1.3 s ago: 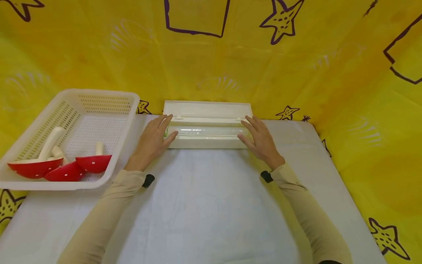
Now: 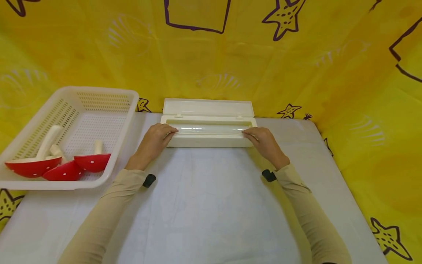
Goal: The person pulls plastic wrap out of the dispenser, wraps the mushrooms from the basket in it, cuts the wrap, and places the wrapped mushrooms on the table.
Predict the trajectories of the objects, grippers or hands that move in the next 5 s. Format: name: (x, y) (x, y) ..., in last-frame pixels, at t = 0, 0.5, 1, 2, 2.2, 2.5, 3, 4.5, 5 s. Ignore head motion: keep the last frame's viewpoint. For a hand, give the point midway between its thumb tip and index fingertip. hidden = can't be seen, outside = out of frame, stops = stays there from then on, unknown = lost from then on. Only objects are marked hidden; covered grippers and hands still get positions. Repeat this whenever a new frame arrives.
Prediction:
clear plastic wrap: (210, 132) (210, 131) (210, 129) (211, 125) (211, 124) (211, 123) (212, 122) (214, 117) (215, 115)
left hand: (173, 133) (173, 131) (172, 128) (171, 120) (170, 119) (171, 117) (171, 115) (167, 106) (164, 101)
right hand: (241, 135) (242, 133) (244, 131) (246, 124) (247, 123) (248, 122) (250, 120) (259, 114) (266, 111)

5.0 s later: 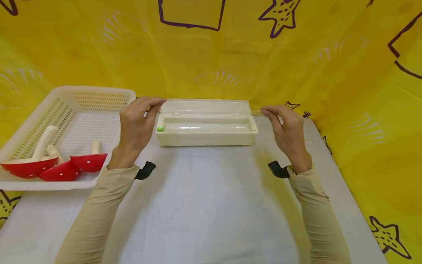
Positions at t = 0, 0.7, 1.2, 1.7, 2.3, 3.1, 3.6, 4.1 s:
clear plastic wrap: (211, 114) (212, 112) (213, 113) (213, 125) (214, 143) (211, 158) (209, 165) (209, 168)
left hand: (159, 100) (156, 94) (156, 96) (154, 120) (155, 154) (163, 186) (167, 199) (165, 207)
right hand: (263, 110) (271, 106) (274, 107) (275, 126) (273, 156) (260, 184) (254, 197) (250, 204)

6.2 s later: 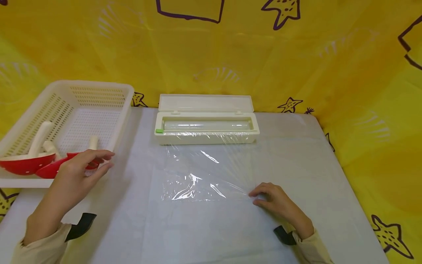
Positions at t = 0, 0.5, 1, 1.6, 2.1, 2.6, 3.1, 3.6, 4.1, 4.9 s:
red-capped toy mushroom: (90, 156) (90, 156) (90, 156) (90, 155) (90, 144) (111, 139) (140, 145) (170, 154) (195, 159) (202, 158)
left hand: (107, 162) (98, 157) (89, 154) (81, 156) (76, 149) (92, 147) (122, 156) (154, 166) (176, 171) (183, 167)

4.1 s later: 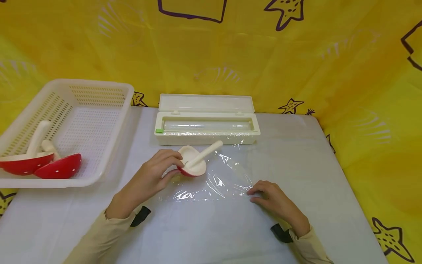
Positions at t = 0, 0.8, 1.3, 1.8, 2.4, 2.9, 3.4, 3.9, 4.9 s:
red-capped toy mushroom: (196, 160) (202, 159) (201, 159) (201, 159) (201, 159) (201, 159) (201, 159) (200, 155) (199, 150)
clear plastic wrap: (210, 169) (210, 169) (211, 169) (210, 169) (210, 168) (209, 165) (209, 163) (209, 156) (211, 147)
left hand: (176, 173) (183, 168) (180, 164) (169, 179) (162, 197) (160, 187) (164, 180) (162, 165) (169, 135)
right hand: (248, 199) (247, 197) (246, 197) (245, 198) (245, 198) (248, 195) (249, 189) (250, 178) (245, 146)

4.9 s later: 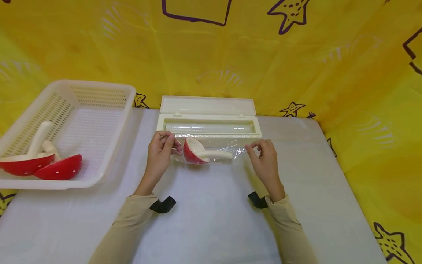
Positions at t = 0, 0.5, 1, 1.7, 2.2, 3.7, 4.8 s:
red-capped toy mushroom: (200, 153) (200, 154) (202, 155) (203, 152) (205, 149) (205, 145) (208, 129)
clear plastic wrap: (212, 149) (210, 149) (211, 150) (212, 151) (213, 148) (213, 145) (216, 134)
left hand: (171, 137) (174, 137) (181, 141) (185, 140) (193, 149) (196, 145) (200, 127)
right hand: (246, 148) (231, 147) (219, 158) (224, 154) (226, 154) (226, 153) (227, 139)

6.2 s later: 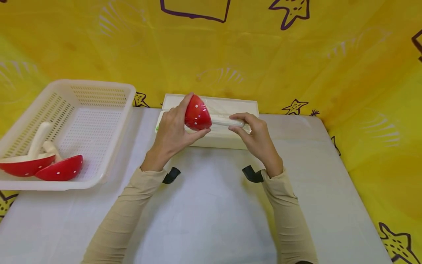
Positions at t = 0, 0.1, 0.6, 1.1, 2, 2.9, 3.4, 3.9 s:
red-capped toy mushroom: (205, 117) (205, 116) (205, 118) (205, 120) (204, 136) (207, 166) (208, 165) (208, 162)
clear plastic wrap: (215, 122) (215, 122) (215, 124) (215, 126) (215, 140) (214, 154) stops
left hand: (198, 112) (198, 112) (198, 114) (198, 115) (199, 133) (197, 153) stops
right hand: (228, 124) (229, 124) (230, 127) (231, 129) (232, 146) (222, 178) (220, 179) (219, 175)

